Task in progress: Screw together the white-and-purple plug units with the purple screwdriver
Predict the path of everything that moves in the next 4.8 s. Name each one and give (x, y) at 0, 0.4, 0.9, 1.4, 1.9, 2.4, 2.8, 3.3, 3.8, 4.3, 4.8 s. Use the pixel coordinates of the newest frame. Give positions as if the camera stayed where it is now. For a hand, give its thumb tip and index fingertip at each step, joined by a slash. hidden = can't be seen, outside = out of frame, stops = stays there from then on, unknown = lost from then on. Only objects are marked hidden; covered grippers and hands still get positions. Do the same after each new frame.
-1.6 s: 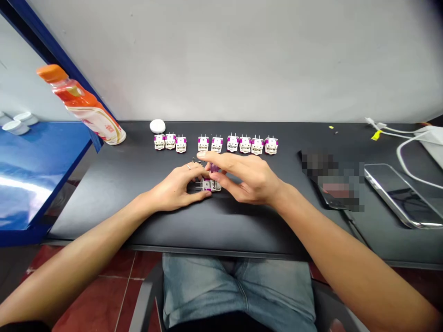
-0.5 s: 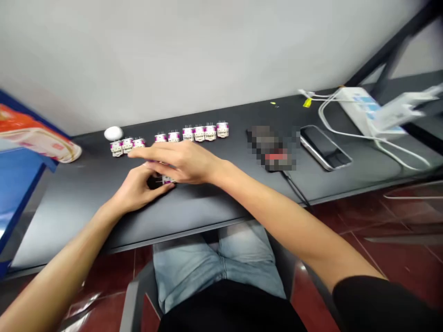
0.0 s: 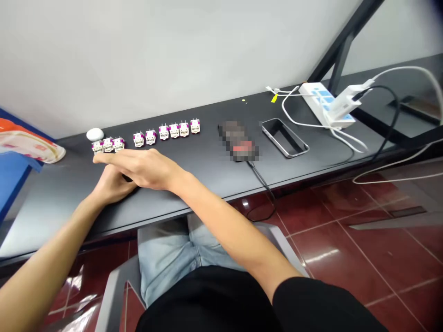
purple screwdriver: hidden hidden hidden (136, 151) (134, 157) (139, 152) (138, 153) (132, 154) (135, 151) (147, 137) (150, 138)
white-and-purple plug unit: (141, 174) (142, 174) (143, 174) (144, 176) (143, 174) (142, 170) (143, 170) (142, 171) (141, 168) (125, 166) (131, 166)
left hand: (142, 174)/(139, 173) (147, 174)/(142, 166) (151, 176)/(148, 167) (153, 178)/(153, 167) (153, 177)/(152, 169) (153, 176)/(152, 168) (153, 175)/(154, 166) (152, 175)/(153, 166) (152, 176)/(154, 167) (141, 178)/(146, 160) (145, 180)/(146, 165)
right hand: (126, 166)/(93, 165) (125, 171)/(88, 171) (125, 166)/(103, 167) (129, 156)/(126, 144) (136, 158)/(119, 153) (134, 159)/(126, 152) (136, 159)/(120, 150) (135, 160)/(115, 154) (134, 160)/(119, 151) (142, 144)/(140, 132) (147, 142)/(140, 131)

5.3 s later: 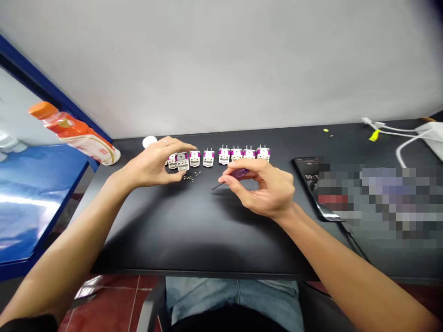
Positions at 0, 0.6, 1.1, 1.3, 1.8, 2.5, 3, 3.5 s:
purple screwdriver: (235, 175) (234, 170) (218, 168) (217, 168) (222, 164) (230, 184) (231, 184) (215, 184)
white-and-purple plug unit: (195, 159) (195, 159) (186, 167) (188, 191) (194, 201) (204, 199) stops
left hand: (183, 171)/(195, 152) (191, 168)/(200, 150) (186, 174)/(191, 158) (189, 198)/(193, 185) (194, 208)/(193, 197) (202, 208)/(204, 194) stops
right hand: (222, 176)/(223, 168) (224, 174)/(220, 163) (212, 171)/(210, 172) (211, 172)/(208, 173) (217, 168)/(215, 167) (221, 186)/(217, 182) (220, 188)/(217, 184) (215, 187)/(191, 178)

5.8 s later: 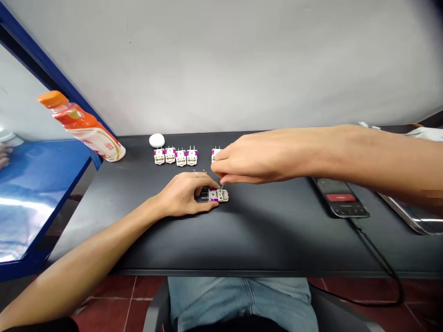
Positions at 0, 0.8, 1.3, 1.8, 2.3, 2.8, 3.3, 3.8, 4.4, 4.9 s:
purple screwdriver: (222, 185) (222, 185) (221, 185) (222, 185) (222, 186) (224, 185) (226, 184) (228, 181) (232, 181) (235, 181)
right hand: (226, 178)/(234, 182) (226, 180)/(238, 181) (222, 181)/(219, 184) (219, 183)/(221, 181) (218, 183)/(212, 186) (220, 186)/(233, 183) (227, 181)/(231, 184) (232, 180)/(234, 185) (236, 182)/(237, 185) (234, 186)/(245, 183)

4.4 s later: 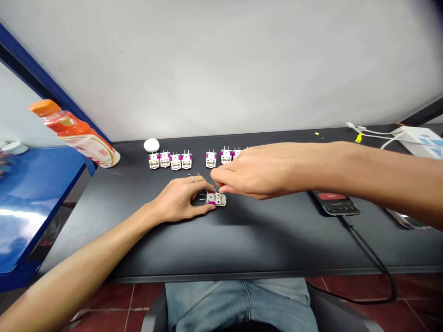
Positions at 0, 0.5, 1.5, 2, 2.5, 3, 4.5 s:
purple screwdriver: (225, 184) (228, 184) (247, 174) (258, 168) (268, 165) (265, 168) (207, 161)
white-and-purple plug unit: (216, 198) (215, 198) (213, 197) (211, 201) (198, 157) stops
white-and-purple plug unit: (211, 160) (211, 160) (211, 160) (211, 160) (211, 160) (212, 159) (196, 208)
left hand: (212, 205)/(213, 194) (212, 204)/(212, 195) (209, 204)/(211, 193) (219, 216)/(210, 193) (201, 166)/(206, 151) (209, 168)/(217, 154) (196, 216)/(187, 203)
right hand: (230, 185)/(231, 188) (227, 189)/(238, 185) (214, 184)/(203, 181) (252, 163)/(247, 164) (262, 162)/(257, 163) (259, 171)/(257, 170) (205, 162)/(202, 157)

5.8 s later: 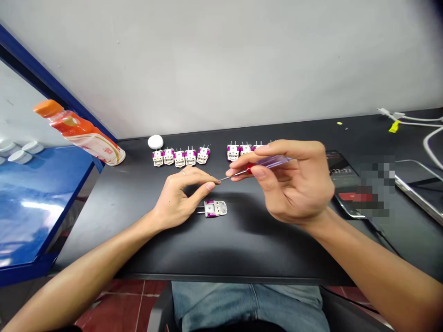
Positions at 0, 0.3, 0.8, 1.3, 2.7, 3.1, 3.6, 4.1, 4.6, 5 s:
purple screwdriver: (262, 166) (267, 172) (261, 175) (224, 184) (228, 191) (230, 189) (228, 189) (226, 189) (232, 191) (229, 189)
left hand: (215, 184)/(219, 187) (216, 184)/(221, 188) (218, 195)/(220, 196) (221, 204)/(218, 209) (220, 217)/(222, 206) (221, 216)/(223, 204) stops
right hand: (250, 171)/(253, 155) (255, 177)/(262, 163) (248, 189)/(250, 151) (222, 194)/(203, 172) (221, 191)/(209, 173) (219, 189)/(208, 172) (220, 196)/(201, 180) (221, 197)/(209, 175) (223, 194)/(212, 179) (224, 195)/(210, 176)

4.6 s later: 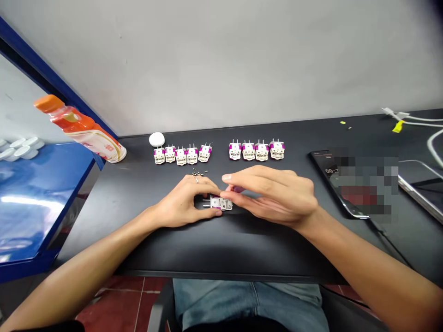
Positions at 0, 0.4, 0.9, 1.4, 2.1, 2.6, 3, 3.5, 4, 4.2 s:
purple screwdriver: (235, 189) (233, 187) (234, 190) (230, 185) (231, 191) (229, 184) (230, 189) (228, 191) (235, 163) (233, 164)
left hand: (224, 212)/(227, 202) (224, 212)/(226, 202) (223, 212)/(227, 202) (224, 213)/(227, 200) (224, 212)/(227, 201) (224, 212)/(226, 201) (224, 212)/(227, 201) (224, 211)/(225, 202) (199, 173)/(201, 174) (194, 171)/(199, 168)
right hand: (226, 192)/(216, 176) (227, 193)/(214, 173) (225, 192)/(215, 174) (229, 190)/(211, 173) (226, 192)/(214, 176) (227, 191)/(211, 176) (226, 189)/(212, 179) (226, 190)/(212, 181) (227, 166)/(234, 160) (223, 168)/(229, 162)

